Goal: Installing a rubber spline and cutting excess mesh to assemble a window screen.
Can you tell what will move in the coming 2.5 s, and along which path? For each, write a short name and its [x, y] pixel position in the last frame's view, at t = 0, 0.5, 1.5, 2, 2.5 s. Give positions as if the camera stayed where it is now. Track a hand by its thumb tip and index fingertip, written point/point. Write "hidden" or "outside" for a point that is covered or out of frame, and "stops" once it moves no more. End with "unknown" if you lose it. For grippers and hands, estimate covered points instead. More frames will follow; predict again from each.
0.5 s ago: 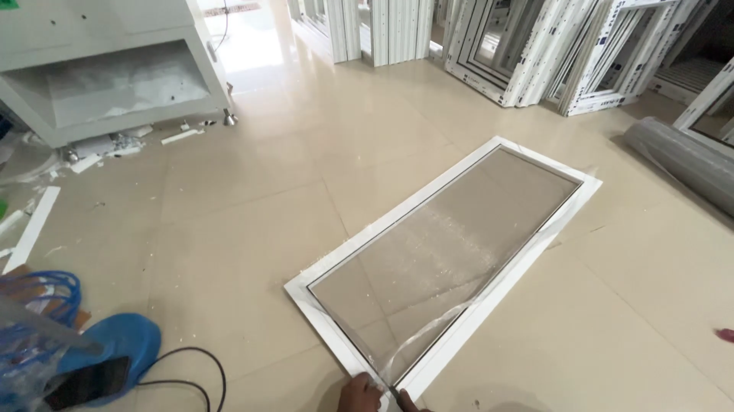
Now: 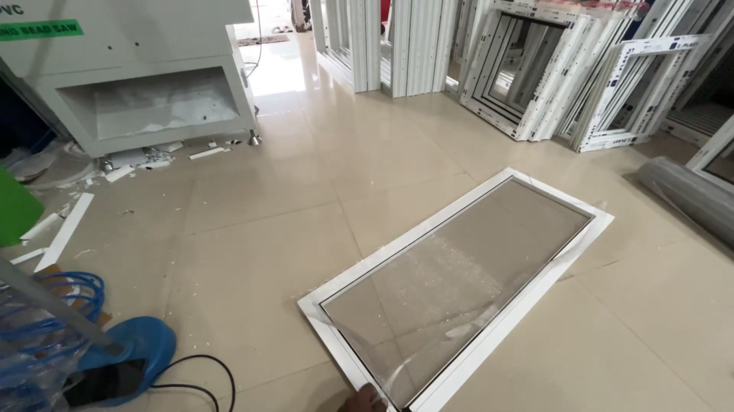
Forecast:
white window screen frame: [459, 280] [459, 280] [454, 262] [442, 287] [442, 287]
black utility knife: hidden [469, 373] [514, 314] [519, 327] [463, 344]
strip of excess mesh: [404, 366] [265, 327] hidden hidden outside
left hand: [382, 398]/[376, 393] [236, 351]/[244, 345] unknown

